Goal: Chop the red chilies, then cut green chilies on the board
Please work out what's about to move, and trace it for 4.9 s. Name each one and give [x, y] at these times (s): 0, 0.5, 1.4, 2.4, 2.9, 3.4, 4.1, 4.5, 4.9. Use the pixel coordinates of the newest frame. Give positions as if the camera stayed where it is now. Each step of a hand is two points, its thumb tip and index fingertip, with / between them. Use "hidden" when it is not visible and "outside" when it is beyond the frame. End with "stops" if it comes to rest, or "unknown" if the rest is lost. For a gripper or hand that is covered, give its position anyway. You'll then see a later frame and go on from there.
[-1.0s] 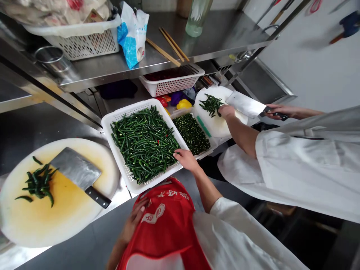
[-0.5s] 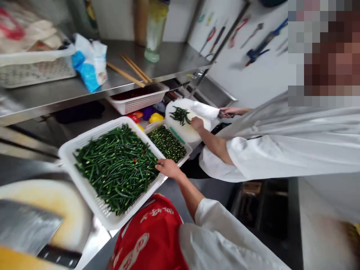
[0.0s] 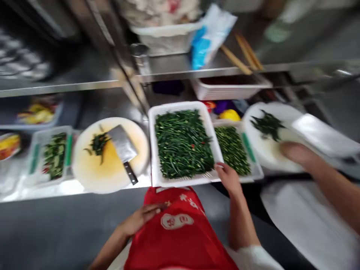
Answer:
steel cleaver with black handle: [124, 149] [124, 149] [145, 167] [158, 161] [158, 160] [154, 164] [161, 166] [164, 173] [165, 169]
green chili: hidden hidden [132, 153] [153, 157] [157, 157] [152, 159] hidden hidden hidden
green chili: hidden hidden hidden hidden hidden hidden [135, 153] [159, 165] [161, 167]
right hand: [212, 163]/[210, 163] [200, 153]/[199, 151] [162, 188]/[164, 179] [182, 169]/[183, 169] [178, 176]/[180, 177] [174, 176]/[176, 177] [181, 175]/[183, 178] [186, 185]/[187, 188] [182, 183]/[185, 185]

